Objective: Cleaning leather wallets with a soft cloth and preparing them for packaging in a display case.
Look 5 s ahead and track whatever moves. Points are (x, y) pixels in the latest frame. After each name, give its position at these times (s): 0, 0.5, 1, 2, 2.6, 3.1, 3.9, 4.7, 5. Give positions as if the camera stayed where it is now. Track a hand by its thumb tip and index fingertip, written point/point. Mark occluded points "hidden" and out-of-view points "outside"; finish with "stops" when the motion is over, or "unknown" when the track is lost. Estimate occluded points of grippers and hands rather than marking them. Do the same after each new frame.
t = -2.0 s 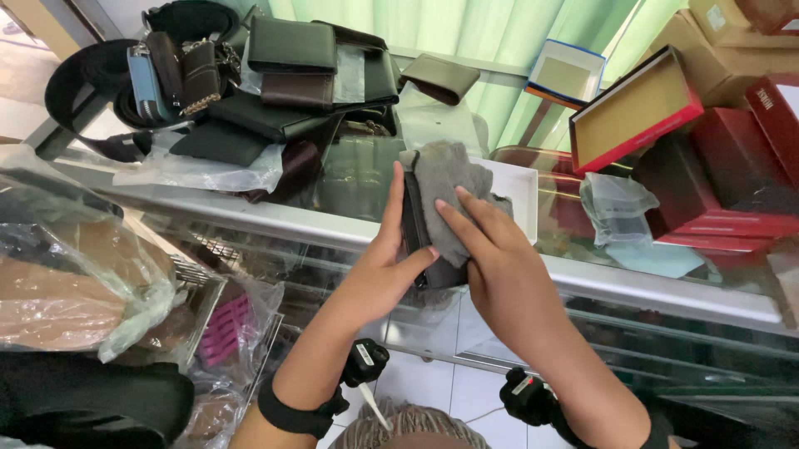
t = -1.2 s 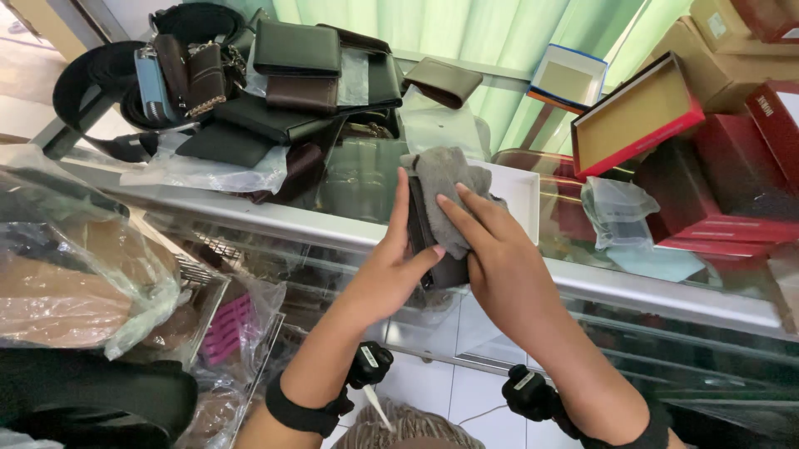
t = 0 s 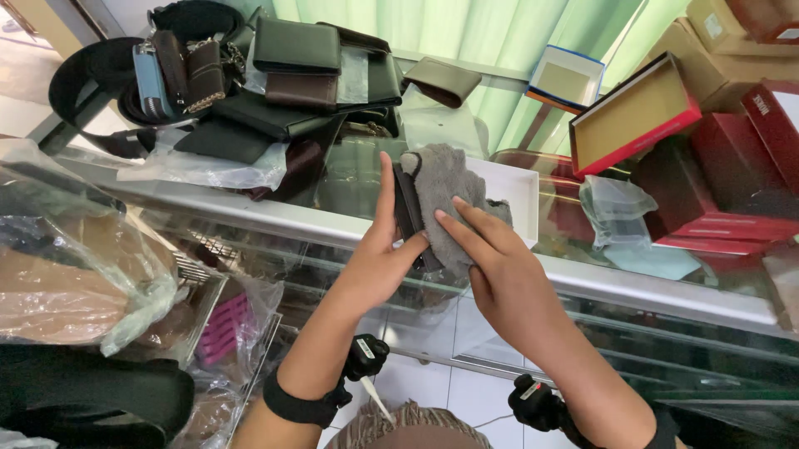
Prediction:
dark leather wallet with white logo: (422, 224) (449, 242) (434, 233) (468, 228) (443, 239) (453, 234) (444, 246) (443, 244) (435, 237)
gray soft cleaning cloth: (451, 203) (461, 200) (457, 201) (541, 240) (498, 237) (528, 180) (468, 200) (468, 194) (460, 205)
left hand: (425, 236)/(380, 153) (447, 260)/(414, 174) (432, 248)/(390, 161) (441, 245)/(410, 168) (442, 235)/(458, 218) (415, 228)/(437, 224) (415, 220)/(422, 191) (409, 214)/(419, 187) (399, 210)/(407, 183)
right hand: (481, 270)/(441, 214) (490, 257)/(453, 202) (488, 266)/(448, 212) (526, 239)/(553, 175) (491, 257)/(516, 187) (524, 258)/(530, 191) (463, 248)/(445, 188) (477, 259)/(450, 199) (465, 277)/(435, 217)

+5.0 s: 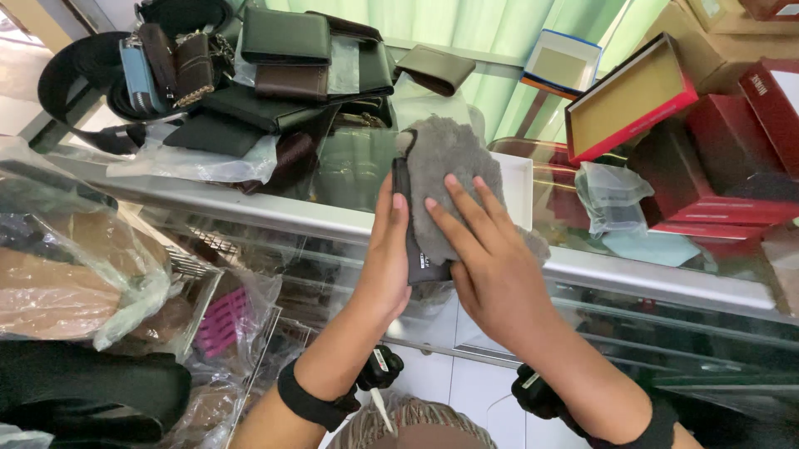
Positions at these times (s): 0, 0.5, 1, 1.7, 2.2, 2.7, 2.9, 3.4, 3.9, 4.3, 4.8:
dark leather wallet with white logo: (432, 223) (433, 228) (432, 227) (430, 227) (436, 232) (426, 228) (422, 226) (435, 212) (442, 207) (425, 198) (436, 207)
gray soft cleaning cloth: (457, 190) (459, 183) (445, 213) (453, 195) (461, 189) (443, 210) (447, 201) (458, 187) (470, 171) (452, 183) (471, 164)
left hand: (395, 196)/(403, 169) (396, 201)/(401, 173) (385, 192)/(390, 167) (395, 199)/(404, 171) (401, 204)/(410, 176) (385, 190)/(389, 165) (389, 192)/(394, 165) (404, 181)/(411, 157) (410, 174)/(419, 149) (396, 164)/(400, 141) (398, 175)/(404, 150)
right hand: (463, 263)/(431, 203) (466, 250)/(437, 190) (448, 288)/(415, 226) (461, 267)/(429, 206) (467, 256)/(437, 196) (451, 289)/(418, 229) (459, 275)/(424, 216) (467, 257)/(436, 196) (477, 233)/(449, 174) (464, 255)/(429, 198) (483, 228)/(457, 168)

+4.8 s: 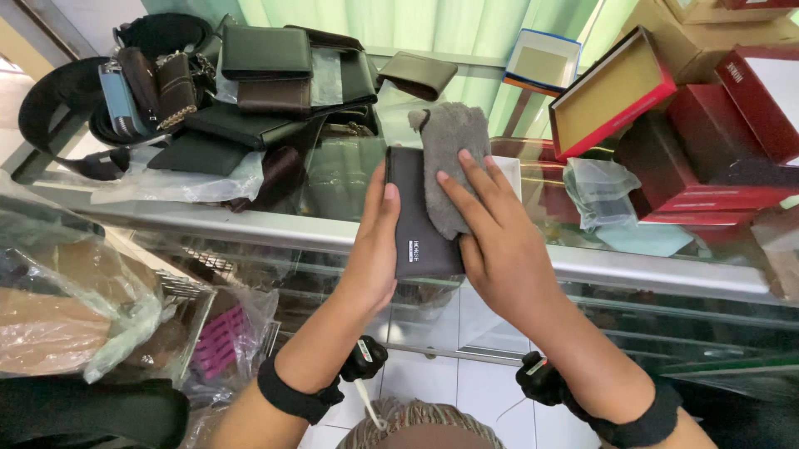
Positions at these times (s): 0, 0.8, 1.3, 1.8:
dark leather wallet with white logo: (427, 215) (414, 207) (411, 219) (413, 228)
gray soft cleaning cloth: (457, 171) (451, 178) (437, 192) (432, 193)
left hand: (386, 185)/(392, 159) (366, 178)/(379, 153) (370, 191)/(380, 165) (374, 200)/(377, 172)
right hand: (473, 234)/(443, 176) (472, 256)/(438, 198) (452, 265)/(413, 211) (442, 269)/(402, 210)

